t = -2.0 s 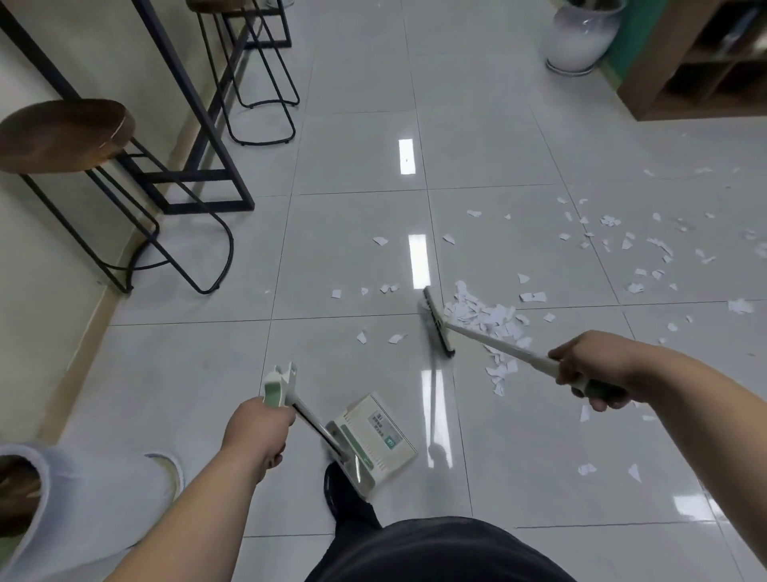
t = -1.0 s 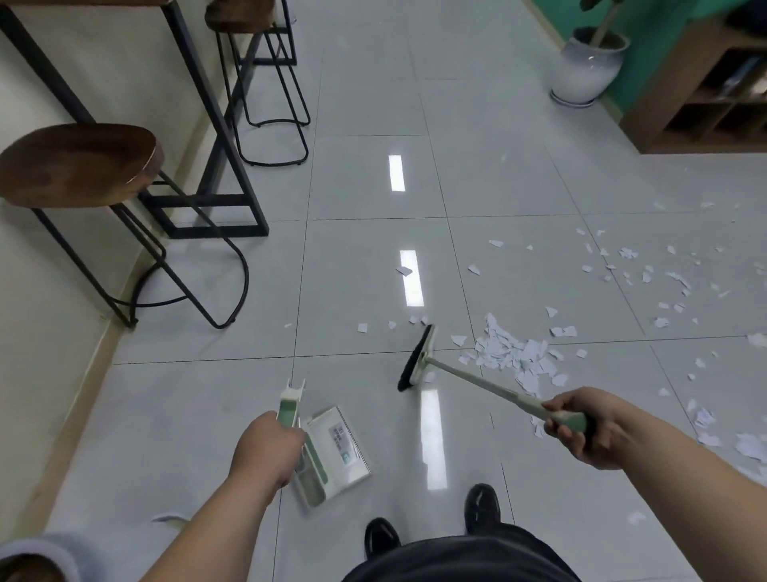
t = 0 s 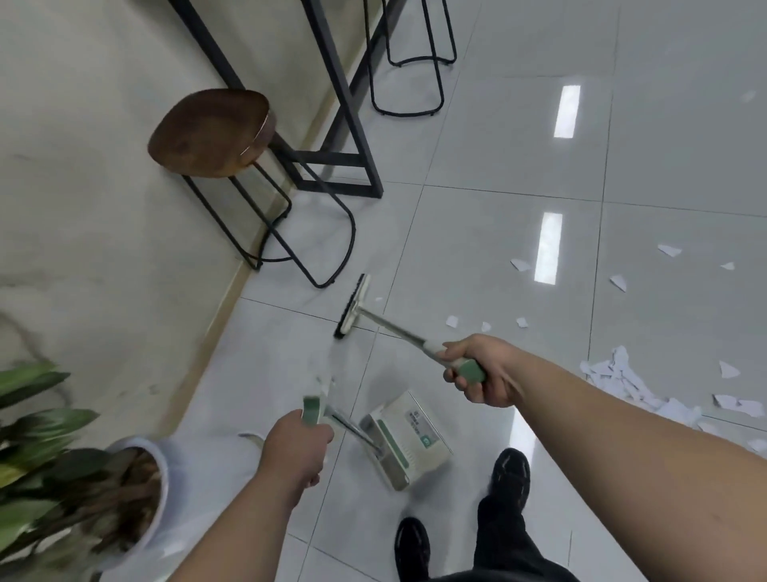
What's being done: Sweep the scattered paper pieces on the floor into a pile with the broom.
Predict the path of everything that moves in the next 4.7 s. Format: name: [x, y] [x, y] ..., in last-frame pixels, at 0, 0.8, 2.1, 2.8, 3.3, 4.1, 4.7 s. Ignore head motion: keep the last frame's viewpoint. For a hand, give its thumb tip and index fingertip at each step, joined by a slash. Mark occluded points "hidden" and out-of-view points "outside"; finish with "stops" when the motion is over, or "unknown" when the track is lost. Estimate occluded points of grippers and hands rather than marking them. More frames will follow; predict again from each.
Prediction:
white and green broom: [401, 332] [650, 380] [550, 263] [656, 282] [686, 201] outside outside
white and green long-handled dustpan: [392, 440] [510, 396] [436, 245] [498, 248] [540, 231] [659, 231] [691, 239]
left hand: [317, 440]/[319, 437] [442, 352]/[447, 349] [418, 214]/[420, 210] [472, 201]/[473, 201] [504, 194]/[507, 188] [606, 172]/[612, 167] [654, 167]/[663, 160]
right hand: [440, 359]/[439, 355] [738, 472]/[733, 475] [568, 317]/[569, 324] [665, 355]/[668, 357] [711, 252]/[709, 258] outside outside

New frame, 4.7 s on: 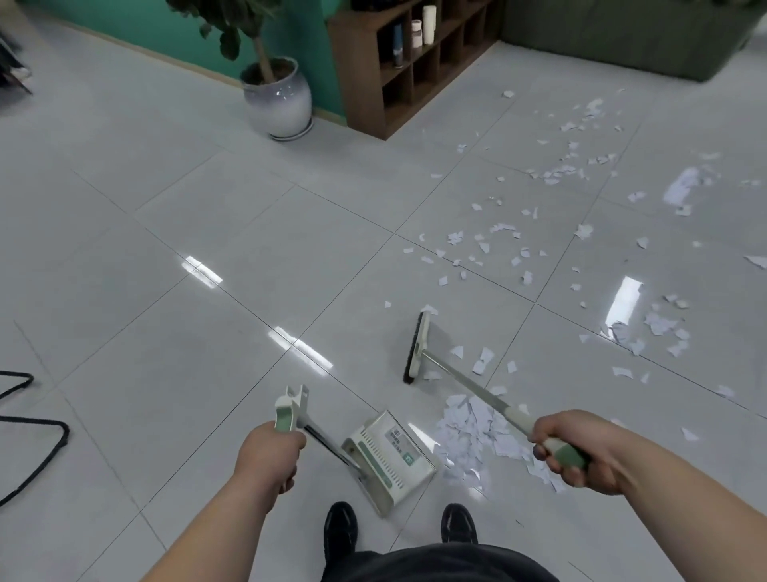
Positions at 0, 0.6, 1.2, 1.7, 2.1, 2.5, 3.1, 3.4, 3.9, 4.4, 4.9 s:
white and green broom: [473, 388] [430, 413] [451, 539] [407, 418] [423, 362] [376, 440] [314, 393] [350, 336] [437, 270] [549, 301] [470, 253]
white and green long-handled dustpan: [376, 461] [279, 440] [262, 432] [254, 442] [253, 428] [241, 418] [226, 429] [236, 425] [322, 348] [390, 316] [369, 300]
pile of white paper scraps: [479, 434] [479, 434] [479, 434] [355, 384] [352, 305] [352, 305] [352, 305] [352, 293] [440, 276] stops
left hand: [293, 447]/[292, 441] [247, 400]/[246, 395] [235, 396]/[233, 392] [220, 407]/[216, 402] [218, 396]/[217, 392] [225, 383]/[225, 381] [188, 399]/[184, 394] [204, 398]/[200, 394] [275, 324]/[277, 321] [326, 282]/[328, 278] [302, 274]/[303, 268]
right hand: [536, 446]/[537, 443] [454, 500]/[458, 484] outside [420, 446]/[425, 447] [433, 400]/[438, 400] [376, 464]/[377, 465] [330, 388]/[335, 386] [362, 346]/[362, 344] [450, 288]/[452, 287] [540, 327]/[541, 324] [479, 293]/[479, 291]

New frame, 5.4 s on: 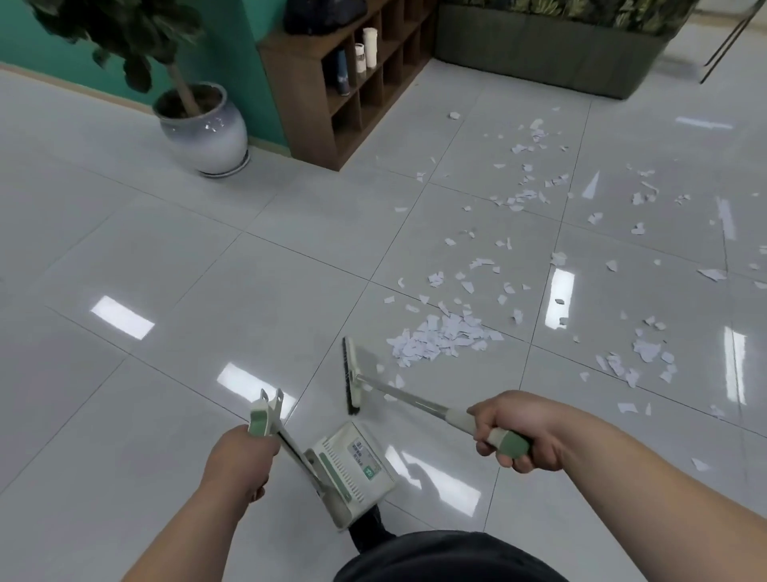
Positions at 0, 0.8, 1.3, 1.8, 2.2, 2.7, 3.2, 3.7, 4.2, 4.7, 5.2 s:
white and green broom: [419, 403] [430, 339] [381, 321] [407, 276] [496, 255] [556, 234] [504, 238] [496, 210] [533, 221] [500, 236] [492, 191]
white and green long-handled dustpan: [342, 470] [270, 430] [279, 399] [330, 343] [402, 303] [459, 270] [428, 253] [383, 219] [379, 211] [380, 215] [374, 197]
pile of white paper scraps: [441, 337] [454, 326] [485, 320] [485, 320] [485, 320] [485, 320] [485, 320] [481, 209] [465, 203] [465, 203] [476, 219]
left hand: [265, 453]/[265, 450] [227, 409]/[225, 408] [231, 382]/[229, 383] [274, 343]/[271, 339] [342, 289]/[344, 288] [387, 245]/[389, 241] [376, 224]/[378, 218] [353, 198]/[355, 195] [365, 192]/[366, 192] [356, 191]/[357, 190] [351, 177]/[352, 173]
right hand: [482, 440]/[469, 432] [476, 359]/[478, 356] [436, 344]/[439, 344] [444, 290]/[441, 291] [537, 273]/[533, 278] [596, 254]/[590, 260] [549, 257]/[543, 264] [527, 225]/[526, 233] [547, 246]/[548, 248] [524, 237]/[526, 243] [514, 178]/[519, 183]

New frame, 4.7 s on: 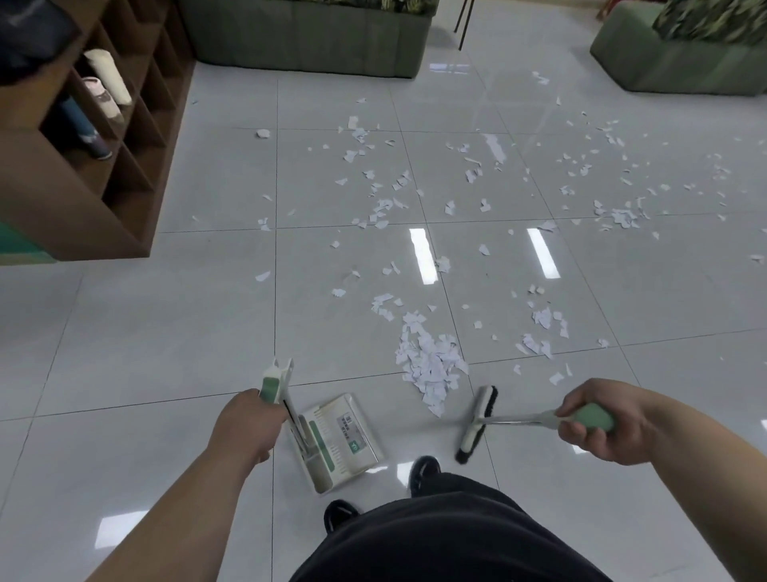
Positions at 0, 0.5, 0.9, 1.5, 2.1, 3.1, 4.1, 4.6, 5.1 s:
white and green broom: [521, 420] [463, 340] [450, 250] [463, 184] [348, 183] [352, 193] [207, 117] [226, 95] [303, 90]
white and green long-handled dustpan: [328, 440] [303, 412] [312, 331] [358, 261] [309, 252] [211, 230] [178, 172] [203, 133] [253, 118]
pile of white paper scraps: [429, 360] [422, 337] [410, 280] [393, 209] [393, 209] [371, 199] stops
left hand: [269, 419]/[271, 418] [245, 397]/[247, 396] [254, 328]/[254, 321] [286, 253]/[288, 245] [237, 240]/[238, 232] [174, 212]/[171, 208] [122, 177]/[120, 171] [142, 134]/[141, 128] [185, 106]/[187, 100]
right hand: [563, 424]/[565, 428] [487, 319]/[490, 319] [470, 227]/[474, 230] [476, 193]/[477, 195] [380, 203]/[377, 205] [379, 205]/[382, 209] [237, 135]/[233, 136] [251, 104]/[253, 106] [332, 93]/[335, 102]

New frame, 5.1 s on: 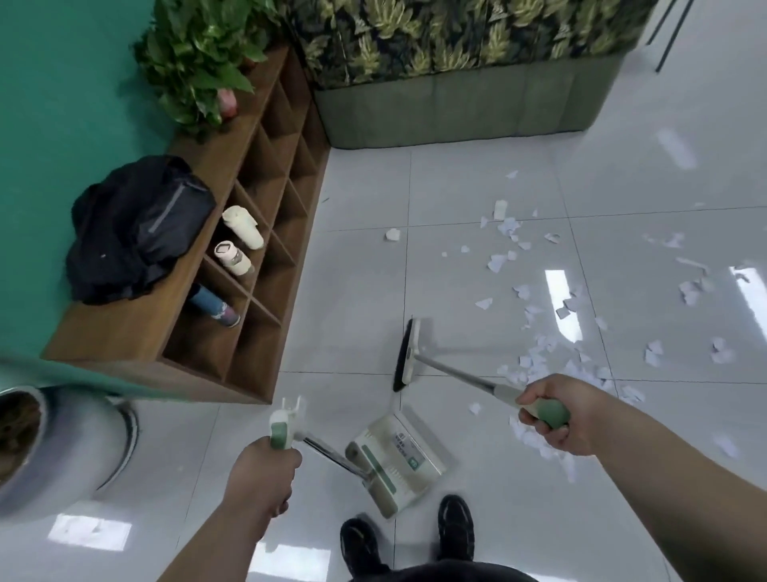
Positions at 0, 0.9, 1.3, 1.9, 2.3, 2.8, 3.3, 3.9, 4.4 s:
white and green broom: [465, 378] [423, 322] [406, 307] [415, 267] [394, 187] [438, 165] [496, 169] [477, 152] [456, 110]
white and green long-handled dustpan: [383, 463] [331, 383] [291, 364] [309, 304] [356, 246] [391, 204] [417, 184] [400, 161] [394, 140]
left hand: [283, 469]/[286, 463] [282, 362]/[287, 362] [258, 340]/[264, 342] [271, 286]/[275, 291] [306, 236]/[309, 238] [340, 195]/[341, 196] [385, 163]/[385, 161] [377, 138]/[377, 133] [372, 124]/[371, 122]
right hand: [523, 406]/[522, 402] [458, 360]/[461, 359] [432, 342]/[434, 346] [439, 295]/[440, 298] [415, 208]/[414, 211] [458, 184]/[456, 188] [518, 190]/[519, 201] [484, 166]/[485, 173] [458, 124]/[458, 144]

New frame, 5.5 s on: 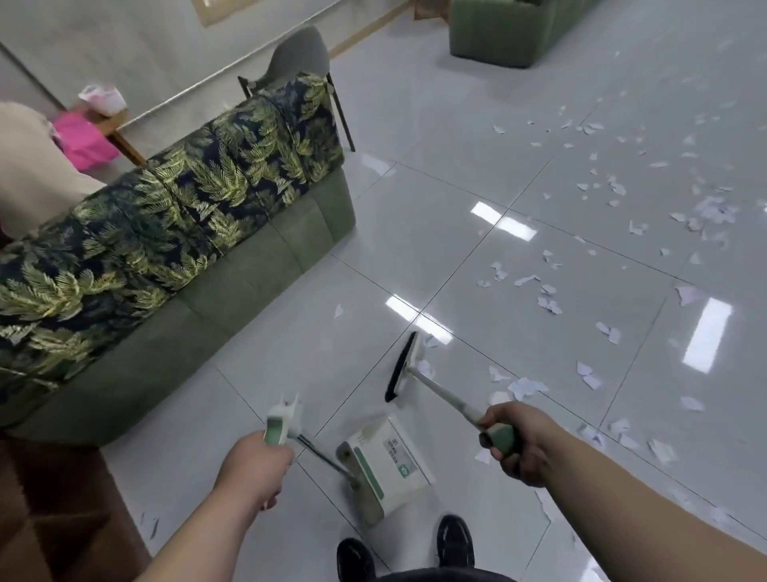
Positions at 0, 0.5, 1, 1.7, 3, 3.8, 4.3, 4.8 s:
white and green broom: [446, 396] [421, 397] [277, 335] [305, 339] [520, 517] outside outside outside
white and green long-handled dustpan: [374, 467] [339, 454] [245, 410] [214, 402] [406, 574] [444, 543] [485, 504] [463, 415]
pile of white paper scraps: [581, 450] [581, 450] [581, 450] [581, 450] [581, 450] [603, 523] [639, 523] [613, 447]
left hand: [276, 462]/[278, 458] [268, 421]/[272, 418] [191, 390]/[191, 385] [175, 381]/[173, 379] [340, 471]/[346, 467] [394, 453]/[400, 449] [447, 403]/[456, 400] [468, 364]/[472, 363]
right hand: [483, 430]/[485, 430] [424, 426]/[433, 421] [291, 364]/[296, 364] [327, 361]/[331, 361] outside outside outside outside

